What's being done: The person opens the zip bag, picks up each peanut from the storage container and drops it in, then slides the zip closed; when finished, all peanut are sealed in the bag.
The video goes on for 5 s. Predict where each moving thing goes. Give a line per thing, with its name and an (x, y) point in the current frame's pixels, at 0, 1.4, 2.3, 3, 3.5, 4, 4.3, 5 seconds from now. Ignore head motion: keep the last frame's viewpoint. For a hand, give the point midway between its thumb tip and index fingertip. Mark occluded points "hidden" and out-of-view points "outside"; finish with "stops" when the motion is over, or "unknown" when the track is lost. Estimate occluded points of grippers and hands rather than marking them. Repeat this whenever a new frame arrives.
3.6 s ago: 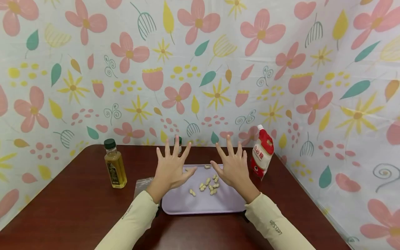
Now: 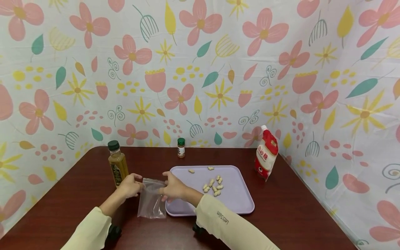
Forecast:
clear plastic zip bag: (152, 198) (176, 192) (195, 192) (195, 193) (195, 194) (194, 202) (198, 196) (199, 193)
left hand: (149, 182) (172, 173) (195, 173) (201, 180) (200, 179) (200, 181) (200, 184) (203, 187)
right hand: (166, 183) (195, 169) (208, 176) (209, 177) (208, 175) (205, 181) (206, 183) (209, 183)

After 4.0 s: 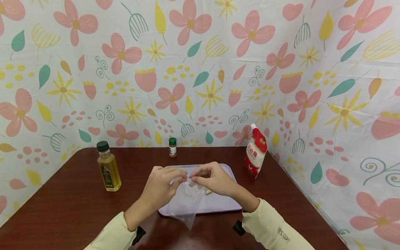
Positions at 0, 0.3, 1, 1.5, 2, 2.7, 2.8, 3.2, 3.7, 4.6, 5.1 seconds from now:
clear plastic zip bag: (186, 199) (190, 194) (191, 190) (191, 189) (188, 185) (186, 179) (186, 179) (187, 180) (188, 182) stops
left hand: (192, 179) (192, 182) (195, 185) (197, 188) (199, 177) (201, 177) (201, 178) (202, 177) (205, 180) stops

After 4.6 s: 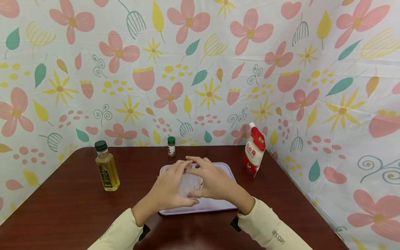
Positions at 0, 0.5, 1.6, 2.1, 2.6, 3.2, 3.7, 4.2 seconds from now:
clear plastic zip bag: (187, 183) (185, 183) (176, 184) (178, 184) stops
peanut in shell: hidden hidden hidden (211, 184) (211, 184) (211, 179) (208, 174) (202, 173)
left hand: (203, 181) (202, 180) (193, 181) (195, 182) (197, 184) (197, 185) (197, 183) (196, 181)
right hand: (192, 184) (193, 181) (213, 183) (219, 185) (220, 186) (218, 181) (214, 174) (207, 174)

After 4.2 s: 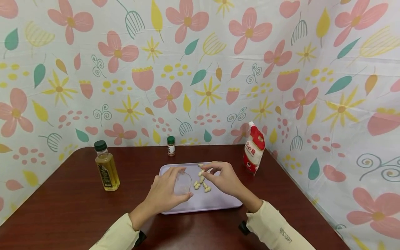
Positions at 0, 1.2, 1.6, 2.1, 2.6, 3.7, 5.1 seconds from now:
peanut in shell: (208, 190) (208, 190) (208, 190) (208, 190) (208, 188) (205, 181) (192, 168)
right hand: (207, 173) (201, 177) (206, 177) (215, 184) (215, 189) (212, 183) (199, 168)

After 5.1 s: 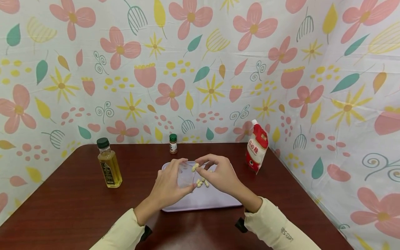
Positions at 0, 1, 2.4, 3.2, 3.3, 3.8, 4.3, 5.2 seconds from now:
peanut in shell: hidden hidden hidden (189, 189) (189, 189) (195, 181) (200, 176) (188, 171)
left hand: (199, 172) (197, 172) (192, 172) (191, 172) (190, 172) (192, 172) stops
right hand: (202, 166) (204, 167) (195, 188) (196, 190) (196, 190) (203, 183) (206, 179) (196, 174)

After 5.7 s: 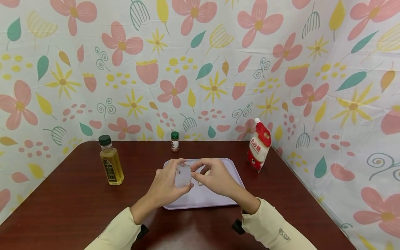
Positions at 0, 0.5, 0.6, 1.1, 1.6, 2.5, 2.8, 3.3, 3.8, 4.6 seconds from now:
peanut in shell: hidden (209, 182) (209, 182) (209, 182) (207, 180) (205, 173) (203, 169) (199, 167) (193, 169) hidden
right hand: (197, 172) (205, 173) (207, 173) (214, 179) (215, 183) (212, 175) (210, 171) (207, 169) (200, 172) (204, 169)

